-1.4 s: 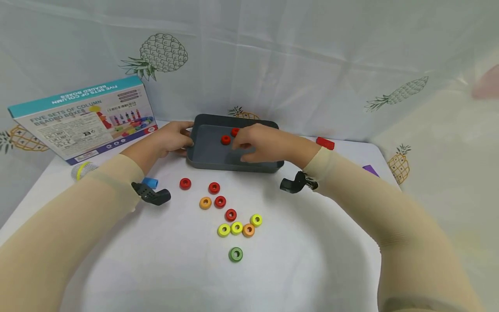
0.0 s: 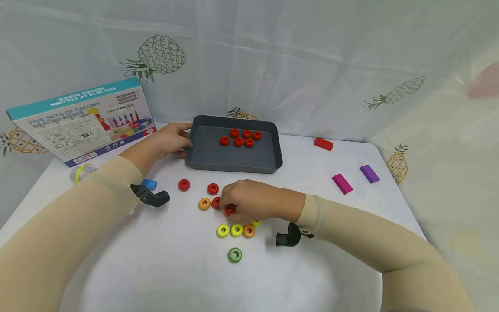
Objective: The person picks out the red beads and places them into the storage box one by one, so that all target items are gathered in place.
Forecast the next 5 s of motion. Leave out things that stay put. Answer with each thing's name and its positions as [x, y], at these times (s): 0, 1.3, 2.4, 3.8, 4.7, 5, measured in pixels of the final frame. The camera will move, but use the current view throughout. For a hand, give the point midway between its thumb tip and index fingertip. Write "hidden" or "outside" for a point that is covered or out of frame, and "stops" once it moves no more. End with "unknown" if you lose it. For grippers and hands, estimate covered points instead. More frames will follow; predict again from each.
red ring bead: [230, 210] [259, 131] [260, 137] [261, 142] stops
red ring bead: [216, 203] [216, 203] [216, 203] [217, 203] [219, 197] [221, 185]
right hand: [226, 217] [258, 134] [260, 138] [213, 202] [214, 204] [217, 192]

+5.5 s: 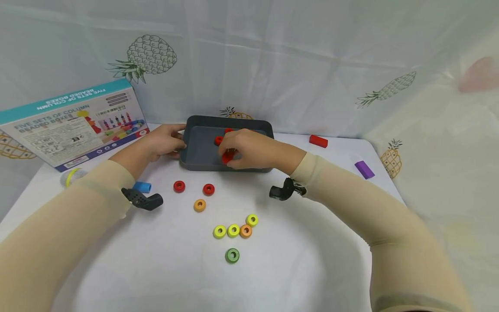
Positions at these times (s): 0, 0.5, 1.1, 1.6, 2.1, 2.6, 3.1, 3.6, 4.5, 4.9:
red ring bead: [228, 156] [250, 134] [259, 141] [256, 147] stops
red ring bead: [208, 189] [208, 189] [208, 189] [208, 189] [208, 189] [208, 189] [208, 189] [208, 192] [230, 150] [239, 136]
right hand: [225, 162] [251, 135] [259, 143] [257, 147] [252, 137] [223, 163] [203, 192] [203, 197] [227, 156] [236, 141]

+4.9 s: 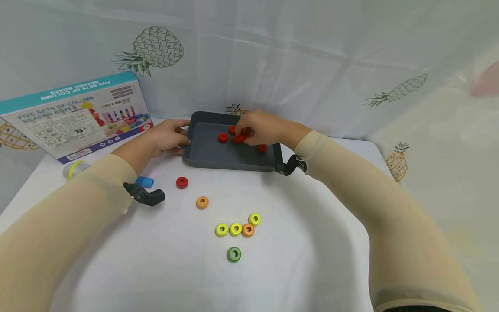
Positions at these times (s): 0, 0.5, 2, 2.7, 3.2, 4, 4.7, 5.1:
red ring bead: [244, 133] [244, 142] hidden [244, 148] [244, 148] [244, 148] hidden hidden
red ring bead: [182, 182] [182, 182] [182, 182] [182, 182] [182, 183] [188, 178] [212, 151] [228, 140]
right hand: [241, 139] [243, 144] [222, 153] [184, 189] [175, 188] [182, 184] [206, 156] [222, 144]

